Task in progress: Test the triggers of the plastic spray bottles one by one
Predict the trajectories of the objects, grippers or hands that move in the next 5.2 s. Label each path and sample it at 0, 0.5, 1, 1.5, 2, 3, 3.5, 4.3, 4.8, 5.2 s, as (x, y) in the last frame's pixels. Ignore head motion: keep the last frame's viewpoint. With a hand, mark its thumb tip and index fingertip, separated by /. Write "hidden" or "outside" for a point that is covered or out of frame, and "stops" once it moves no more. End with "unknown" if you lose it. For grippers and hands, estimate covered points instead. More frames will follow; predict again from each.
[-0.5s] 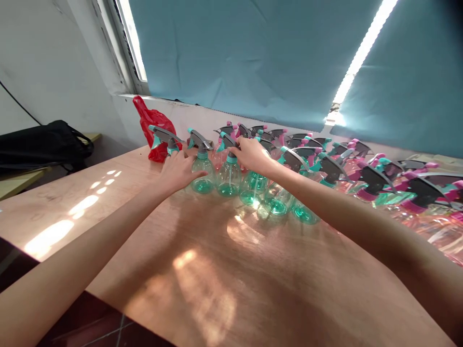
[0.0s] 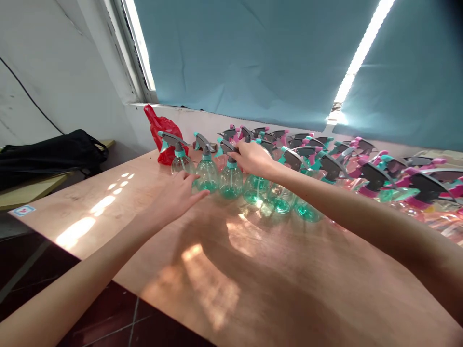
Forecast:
green spray bottle with grey trigger head: (231, 175) (261, 231) (367, 269) (420, 274) (428, 259) (423, 257) (428, 256) (422, 256) (421, 256) (419, 260)
right hand: (232, 153)/(235, 162) (268, 206)/(275, 210) (434, 308)/(394, 249) (457, 256)/(451, 242) (421, 235)/(414, 208) (425, 224)/(445, 234) (427, 224)/(425, 218) (418, 226)/(402, 199) (417, 225)/(402, 207) (422, 225)/(414, 225)

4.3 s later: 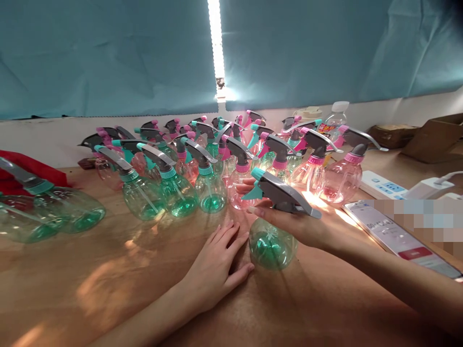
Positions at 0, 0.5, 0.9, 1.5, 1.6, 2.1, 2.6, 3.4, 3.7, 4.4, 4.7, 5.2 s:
right hand: (252, 212)/(241, 186) (252, 211)/(242, 194) (259, 208)/(257, 208) (262, 213)/(246, 186) (261, 213)/(245, 187) (260, 209)/(245, 183) (263, 213)/(244, 187) (265, 210)/(248, 186) (265, 210)/(248, 181) (259, 220)/(245, 190) (258, 216)/(245, 189) (264, 214)/(248, 194)

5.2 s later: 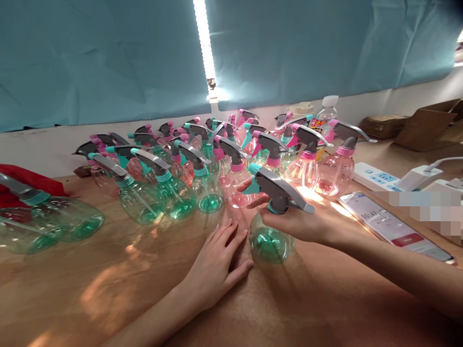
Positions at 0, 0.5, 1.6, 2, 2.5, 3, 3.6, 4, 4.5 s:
green spray bottle with grey trigger head: (273, 228) (274, 230) (273, 228) (273, 229) (274, 230) (274, 232) (223, 270) (138, 317) (87, 280)
left hand: (249, 263)/(248, 233) (251, 264)/(248, 233) (250, 263)/(248, 235) (251, 263)/(248, 235) (251, 262)/(248, 234) (251, 262)/(249, 235) (224, 306)/(216, 257) outside/(131, 280) (81, 322)/(77, 278)
right hand: (259, 212)/(242, 192) (260, 213)/(256, 205) (253, 216)/(238, 181) (253, 215)/(239, 174) (261, 214)/(246, 200) (261, 219)/(242, 198) (203, 250)/(175, 214) outside/(49, 285) (34, 294)/(67, 265)

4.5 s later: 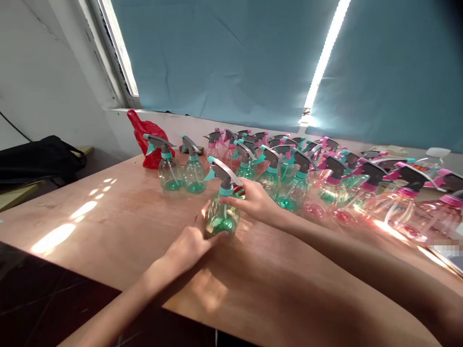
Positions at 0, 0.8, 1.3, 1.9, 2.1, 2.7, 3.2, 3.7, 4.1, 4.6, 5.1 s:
green spray bottle with grey trigger head: (223, 209) (217, 179) (218, 178) (218, 172) stops
green spray bottle with grey trigger head: (246, 168) (246, 168) (246, 168) (246, 168) (246, 168) (245, 180) (248, 184) (283, 212) (373, 244) (389, 226) (390, 221)
left hand: (225, 231)/(219, 205) (208, 232)/(207, 215) (208, 231)/(207, 215) (218, 221)/(216, 209) (226, 211)/(225, 202) (243, 211)/(239, 205) (247, 204)/(238, 197) unknown
right hand: (219, 200)/(225, 193) (213, 170)/(218, 167) (214, 170)/(217, 163) (247, 175)/(250, 166) (239, 175)/(246, 165) (240, 181)/(247, 172) (240, 183)/(247, 174) (284, 219)/(277, 197) (378, 225)/(360, 205) (373, 199)/(360, 194) (374, 194)/(375, 198)

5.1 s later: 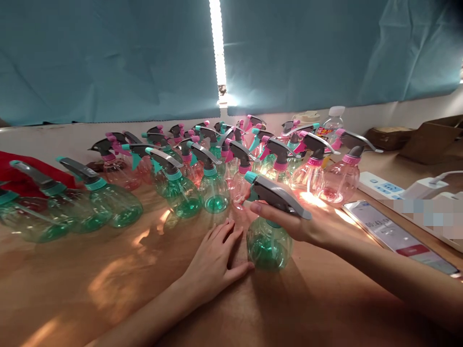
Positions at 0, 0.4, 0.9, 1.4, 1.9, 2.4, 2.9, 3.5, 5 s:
green spray bottle with grey trigger head: (270, 235) (270, 231) (264, 230) (264, 231) (267, 228) (267, 223) (273, 222) (275, 219) (265, 220)
left hand: (252, 267)/(245, 231) (251, 263)/(244, 229) (249, 261)/(244, 230) (246, 260)/(244, 229) (246, 258)/(244, 230) stops
right hand: (248, 206)/(255, 208) (251, 204)/(269, 213) (251, 211)/(245, 198) (253, 213)/(242, 197) (262, 219)/(243, 201) (261, 216)/(242, 198) (264, 219)/(245, 203) (264, 220)/(242, 204) (260, 217)/(242, 195)

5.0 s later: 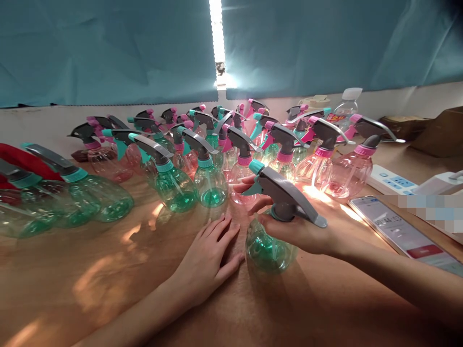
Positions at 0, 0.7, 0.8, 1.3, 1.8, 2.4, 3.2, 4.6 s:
right hand: (261, 217)/(240, 192) (260, 219)/(238, 196) (261, 221)/(238, 195) (260, 220)/(235, 192) (261, 218)/(244, 204) (261, 217)/(252, 207) (252, 213)/(231, 177) (257, 212)/(231, 176)

